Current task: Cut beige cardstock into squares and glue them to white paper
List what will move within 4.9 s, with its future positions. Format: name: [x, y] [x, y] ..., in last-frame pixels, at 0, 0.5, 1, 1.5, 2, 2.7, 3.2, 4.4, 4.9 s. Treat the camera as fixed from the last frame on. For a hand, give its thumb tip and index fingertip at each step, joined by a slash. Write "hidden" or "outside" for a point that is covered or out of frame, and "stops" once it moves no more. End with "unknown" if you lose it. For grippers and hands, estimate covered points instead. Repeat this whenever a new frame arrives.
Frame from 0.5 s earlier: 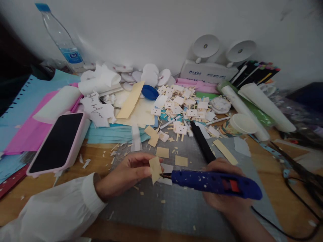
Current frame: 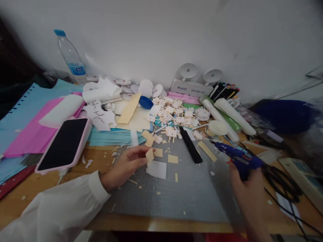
blue hot glue gun: [240, 159] [237, 166] stops
beige cardstock square: [150, 156] [156, 171] [158, 169] [160, 168] [159, 166] [160, 168] [162, 167] [163, 176] [162, 174]
small white paper piece: [157, 169] [157, 169] [151, 169] [155, 168] [155, 169] [158, 169] [162, 174] [160, 182] [159, 178]
left hand: [150, 160]/[154, 151] [156, 177]/[163, 166] [157, 175]/[162, 158] [147, 167]/[156, 167] [146, 169]/[155, 167] [151, 177]/[162, 169] [155, 172]/[165, 167] [163, 175]/[161, 180] [161, 171]/[161, 174]
right hand: [231, 162]/[238, 157] [241, 190]/[258, 192] [163, 176]/[163, 172] [164, 173]/[164, 172] [164, 173]/[163, 173] [166, 172]/[163, 172] [169, 164]/[166, 165] [164, 171]/[168, 175] [167, 169]/[169, 174]

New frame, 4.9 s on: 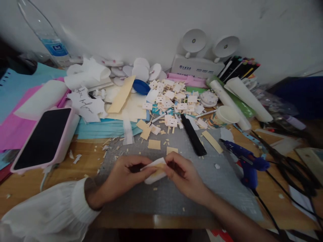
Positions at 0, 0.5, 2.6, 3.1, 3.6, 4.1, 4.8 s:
blue hot glue gun: [247, 159] [247, 159] [320, 165] [219, 138] [193, 154] [187, 157] [185, 156]
beige cardstock square: [157, 171] [147, 148] [158, 163] [159, 162] [154, 163] [156, 164] [157, 164]
small white paper piece: [155, 172] [148, 150] [160, 164] stops
left hand: [156, 168]/[156, 171] [143, 148]/[143, 144] [156, 199]/[164, 174] [156, 188]/[161, 170] [152, 182]/[158, 171] [155, 184]/[161, 169] [155, 185]/[161, 169]
right hand: [162, 166]/[165, 171] [172, 158]/[170, 150] [279, 169]/[297, 163] [209, 142]/[215, 149] [193, 156]/[196, 151] [191, 156]/[191, 153] [192, 154]/[191, 152]

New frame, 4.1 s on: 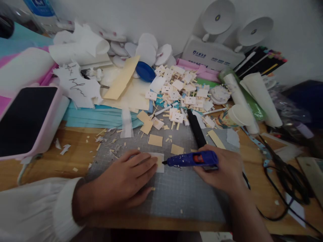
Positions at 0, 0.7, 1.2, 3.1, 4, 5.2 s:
blue hot glue gun: [193, 160] [192, 158] [192, 156] [269, 160] [253, 166] [253, 166]
beige cardstock square: [156, 162] [157, 162] [158, 163] [154, 163] [165, 166] [165, 175]
small white paper piece: [158, 163] [159, 163] [159, 163] [157, 164] [166, 171] [166, 184]
left hand: [153, 185]/[161, 169] [153, 186]/[161, 168] [153, 186]/[160, 168] [149, 162]/[156, 152] [165, 170]/[157, 162] [162, 182]/[161, 164]
right hand: [196, 158]/[197, 154] [197, 156]/[196, 153] [197, 154]/[197, 151] [251, 163]/[261, 157] unknown

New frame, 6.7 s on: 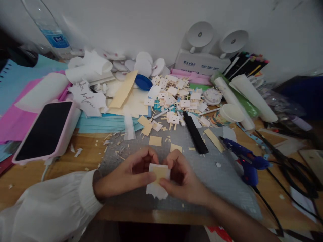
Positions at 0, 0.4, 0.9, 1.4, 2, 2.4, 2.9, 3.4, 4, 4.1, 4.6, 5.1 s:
blue hot glue gun: [247, 159] [247, 159] [247, 159] [247, 159] [247, 159] [247, 159] [275, 161] [194, 162] [185, 161] [185, 161] [186, 162] [188, 167]
beige cardstock square: [160, 175] [158, 176] [158, 177] [159, 171] [161, 168] [156, 164] stops
small white paper piece: [158, 184] [156, 184] [157, 182] [158, 177] [161, 172] [157, 168] stops
left hand: [160, 175]/[158, 167] [160, 167]/[156, 173] [157, 168]/[156, 169] [157, 162]/[155, 165] [157, 162]/[156, 162] [153, 159]/[156, 160] [149, 162]/[155, 163] [151, 167]/[157, 164] stops
right hand: [160, 182]/[171, 171] [160, 183]/[168, 172] [162, 169]/[163, 174] [163, 169]/[164, 169] [169, 166]/[165, 161] [266, 181]/[282, 178] [250, 166]/[259, 162] [193, 169]/[196, 166] [189, 168]/[191, 160] [190, 169]/[191, 160] [191, 171]/[192, 159] [197, 175]/[196, 163]

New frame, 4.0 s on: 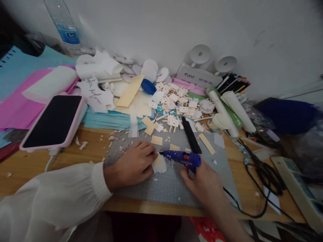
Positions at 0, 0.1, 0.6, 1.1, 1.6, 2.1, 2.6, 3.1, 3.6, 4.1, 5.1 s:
blue hot glue gun: [184, 159] [184, 159] [185, 159] [187, 162] [239, 165] [240, 159] stops
left hand: [152, 162]/[158, 160] [152, 163]/[158, 160] [152, 163]/[158, 159] [152, 164]/[157, 159] [155, 159]/[155, 160] [153, 157]/[158, 154] [161, 161]/[159, 158] [161, 156]/[160, 151] [161, 159]/[161, 153] [161, 158]/[160, 152] [159, 151]/[156, 146]
right hand: [186, 165]/[188, 158] [187, 166]/[188, 158] [188, 167]/[189, 158] [193, 171]/[193, 161] [219, 169]/[227, 171] [230, 167]/[236, 162] [234, 167]/[236, 164] [168, 154]/[166, 157] [165, 159]/[165, 161] [165, 156]/[168, 157] [162, 165]/[169, 175]

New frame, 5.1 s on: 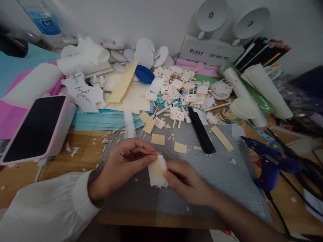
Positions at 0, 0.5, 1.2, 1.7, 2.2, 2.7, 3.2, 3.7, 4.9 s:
beige cardstock square: [158, 167] [155, 168] [153, 170] [153, 171] [154, 169] [164, 157] [163, 163] [162, 165] [162, 162]
small white paper piece: [158, 173] [153, 164] [152, 169] [151, 170] [152, 167] [162, 154] [162, 160] stops
left hand: [156, 158]/[152, 152] [160, 162]/[162, 164] [160, 174]/[161, 182] [159, 174]/[159, 180] [158, 172]/[157, 178] [160, 167]/[159, 168] [158, 166]/[155, 173] [157, 163]/[155, 160] [154, 157]/[157, 155]
right hand: [161, 174]/[172, 185] [160, 176]/[163, 186] [170, 172]/[168, 173] [168, 174]/[163, 175] [166, 168]/[170, 162] [162, 168]/[166, 159] [158, 173]/[161, 162] [160, 175]/[165, 162] [193, 174]/[189, 173]

